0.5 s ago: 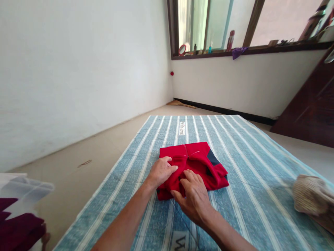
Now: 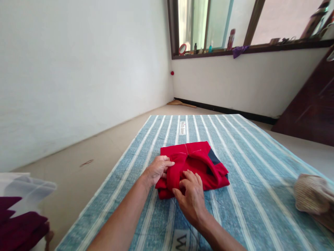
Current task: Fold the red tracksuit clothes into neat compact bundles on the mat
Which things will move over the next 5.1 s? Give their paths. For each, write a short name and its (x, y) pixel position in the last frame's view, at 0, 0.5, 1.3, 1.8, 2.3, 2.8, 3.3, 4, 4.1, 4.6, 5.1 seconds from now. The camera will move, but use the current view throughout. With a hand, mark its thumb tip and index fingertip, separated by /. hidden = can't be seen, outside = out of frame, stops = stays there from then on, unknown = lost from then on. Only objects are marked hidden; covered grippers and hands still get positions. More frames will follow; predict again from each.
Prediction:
left hand: (176, 165)/(172, 163) (175, 159)/(173, 152) (176, 157)/(180, 156) (169, 154)/(172, 152) (163, 172)/(166, 165) (161, 171)/(161, 164) (185, 194)/(190, 190) (182, 191)/(184, 192) (183, 191)/(184, 192) (181, 187)/(183, 186) (182, 183)/(181, 190)
right hand: (177, 190)/(178, 190) (177, 191)/(177, 193) (176, 190)/(177, 192) (179, 193)/(180, 193) (187, 195)/(184, 193) (205, 189)/(199, 186) (214, 190)/(205, 184) (211, 183)/(209, 188) (211, 183)/(210, 189) (210, 182)/(210, 190) (211, 181)/(211, 185)

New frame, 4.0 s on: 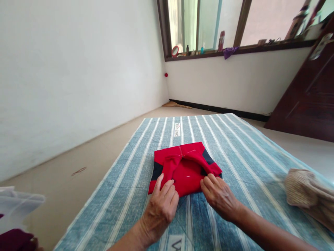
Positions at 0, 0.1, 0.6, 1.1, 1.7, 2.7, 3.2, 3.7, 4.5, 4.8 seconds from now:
left hand: (175, 196)/(178, 196) (176, 196)/(178, 196) (175, 192)/(177, 190) (176, 187)/(175, 195) (156, 200)/(154, 190) (163, 189)/(161, 189) (161, 186)/(159, 187) (158, 186)/(160, 181) (160, 182)/(165, 183) (164, 179)/(166, 180)
right hand: (205, 186)/(203, 191) (205, 185)/(204, 192) (204, 184)/(205, 193) (206, 183)/(205, 187) (178, 196)/(174, 185) (169, 200)/(168, 191) (168, 195)/(167, 198) (168, 192)/(166, 197) (169, 192)/(166, 198) (168, 196)/(165, 198)

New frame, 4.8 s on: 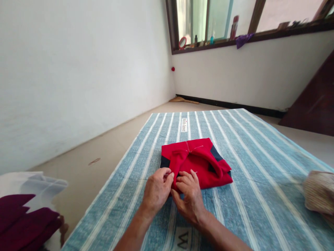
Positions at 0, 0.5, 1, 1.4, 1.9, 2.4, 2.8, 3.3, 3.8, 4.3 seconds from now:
left hand: (171, 173)/(173, 174) (177, 181)/(172, 176) (171, 184)/(173, 181) (174, 176)/(173, 176) (170, 179)/(174, 179) (178, 169)/(175, 166) (175, 167)/(177, 165) (188, 181)/(189, 182) (184, 179)/(186, 177) (186, 180)/(185, 183)
right hand: (175, 189)/(172, 191) (178, 169)/(175, 165) (176, 166)/(179, 166) (175, 167)/(177, 167) (184, 159)/(182, 160) (212, 161)/(210, 161) (212, 186)/(206, 181) (211, 180)/(211, 184) (209, 178)/(209, 180) (200, 178)/(199, 179)

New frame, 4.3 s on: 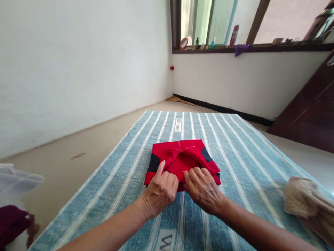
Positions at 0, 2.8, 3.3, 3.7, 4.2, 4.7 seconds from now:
red tracksuit jacket with navy panels: (182, 165) (187, 155) (184, 157) (184, 158) (183, 159) (182, 162)
right hand: (188, 180)/(188, 181) (194, 175)/(193, 178) (193, 177)/(192, 180) (192, 178)/(191, 179) (192, 178)/(191, 180) (192, 185)/(191, 184)

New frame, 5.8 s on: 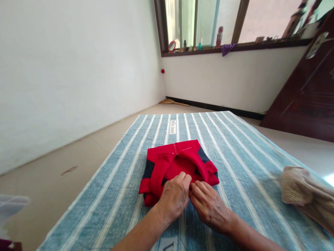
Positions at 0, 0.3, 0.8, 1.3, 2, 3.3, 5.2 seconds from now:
red tracksuit jacket with navy panels: (178, 167) (178, 167) (178, 169) (179, 171) (179, 175) (181, 173) (182, 181)
left hand: (187, 183)/(189, 186) (189, 181)/(191, 184) (196, 193)/(202, 183) (199, 199)/(204, 187) (203, 208)/(203, 195) (174, 194)/(180, 197) unknown
right hand: (192, 199)/(188, 196) (200, 200)/(194, 204) (210, 182)/(203, 179) (204, 183)/(201, 181) (201, 176)/(205, 181) (169, 153)/(173, 150) (216, 182)/(216, 190)

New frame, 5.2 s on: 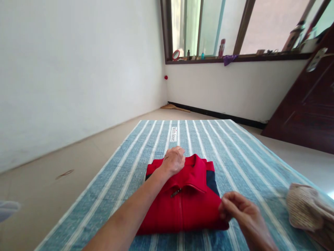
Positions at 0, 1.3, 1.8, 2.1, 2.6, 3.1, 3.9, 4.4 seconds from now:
red tracksuit jacket with navy panels: (183, 197) (182, 196) (180, 195) (181, 195) (182, 194) (182, 195) (177, 172) (179, 148)
right hand: (219, 200)/(220, 209) (208, 165)/(207, 169) (206, 163)/(206, 169) (205, 164)/(206, 169) (206, 164)/(205, 169) (205, 166)/(206, 170) (206, 148)/(206, 148) (195, 136)/(195, 136)

